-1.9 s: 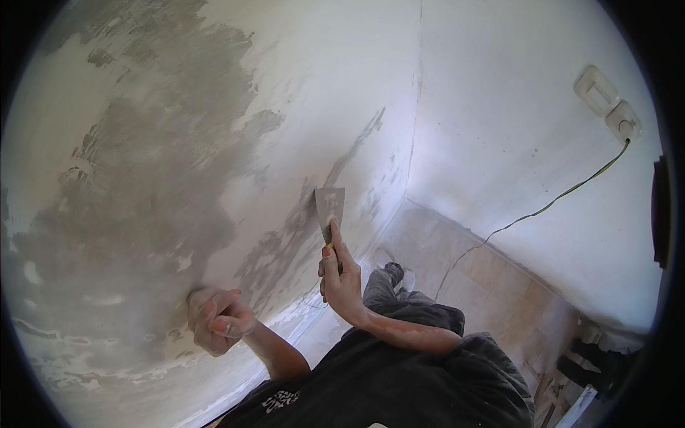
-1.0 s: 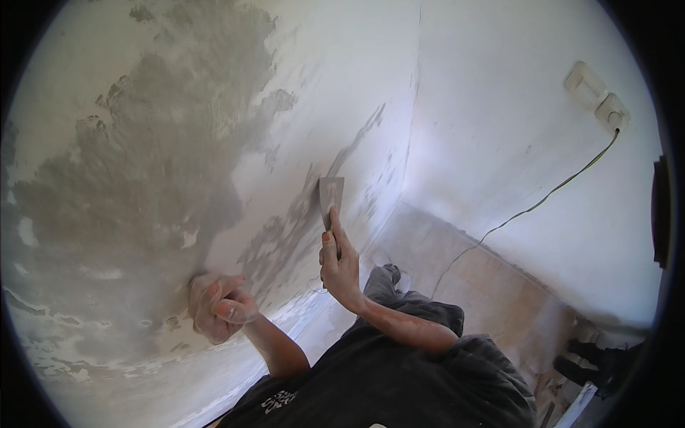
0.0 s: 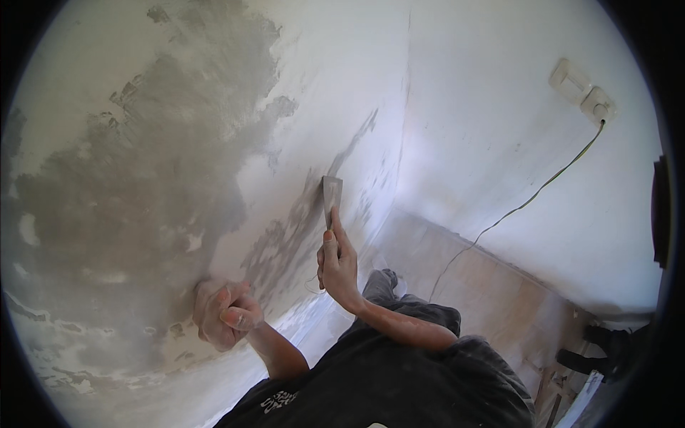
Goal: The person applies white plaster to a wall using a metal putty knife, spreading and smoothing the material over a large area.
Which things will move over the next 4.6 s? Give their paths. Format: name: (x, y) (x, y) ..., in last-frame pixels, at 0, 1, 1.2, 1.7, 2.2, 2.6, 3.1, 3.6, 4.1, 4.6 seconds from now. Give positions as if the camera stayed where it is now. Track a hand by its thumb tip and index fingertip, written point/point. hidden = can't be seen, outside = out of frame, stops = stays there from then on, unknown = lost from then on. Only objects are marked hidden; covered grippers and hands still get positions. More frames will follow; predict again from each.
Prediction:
metal putty knife: (332, 207) (330, 189) (330, 203) (338, 181) (342, 179) (334, 188) (334, 179) (327, 197) (325, 197) (318, 181)
left hand: (227, 320)/(217, 288) (219, 326)/(223, 296) (222, 321)/(226, 294) (230, 315)/(220, 288) (231, 303)/(224, 275) (227, 305)/(222, 279) (225, 310)/(217, 282) (221, 303)/(221, 280) (225, 299)/(221, 278) (228, 299)/(224, 277)
right hand: (328, 232)/(334, 208) (330, 214)/(335, 190) (328, 225)/(334, 201) (336, 207)/(341, 183) (340, 204)/(342, 185) (336, 213)/(340, 188) (332, 208)/(336, 185) (323, 224)/(330, 196) (321, 230)/(331, 200) (321, 206)/(329, 175)

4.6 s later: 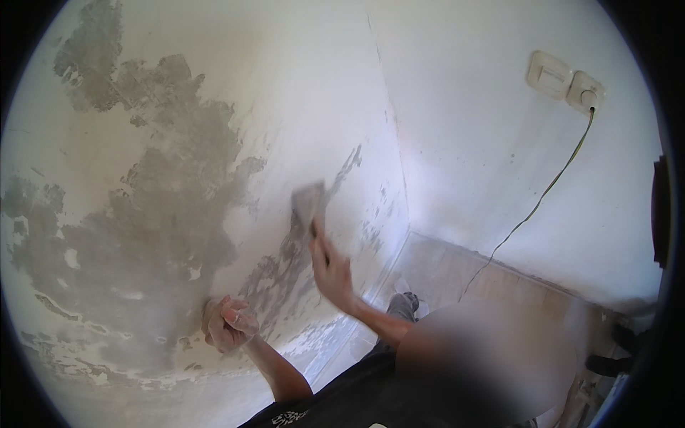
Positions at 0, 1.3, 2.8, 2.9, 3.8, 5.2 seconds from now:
metal putty knife: (311, 214) (320, 233) (319, 247) (320, 245) (317, 240) (307, 225)
left hand: (225, 314)/(225, 297) (236, 298)/(237, 289) (261, 296)/(256, 289) (274, 289)/(268, 283) (302, 252)/(313, 237) (279, 297)/(267, 321)
right hand: (316, 237)/(322, 208) (325, 256)/(322, 231) (325, 259)/(325, 253) (325, 259)/(326, 256) (350, 242)/(347, 241) (331, 229)/(340, 235)

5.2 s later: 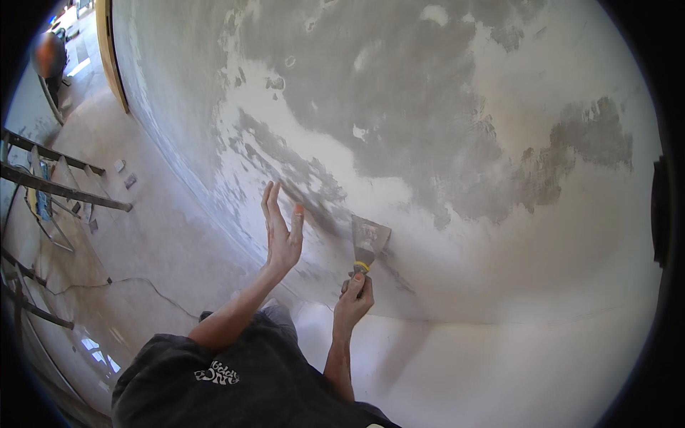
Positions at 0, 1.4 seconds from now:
left hand: (302, 210)/(275, 185) (306, 173)/(289, 135)

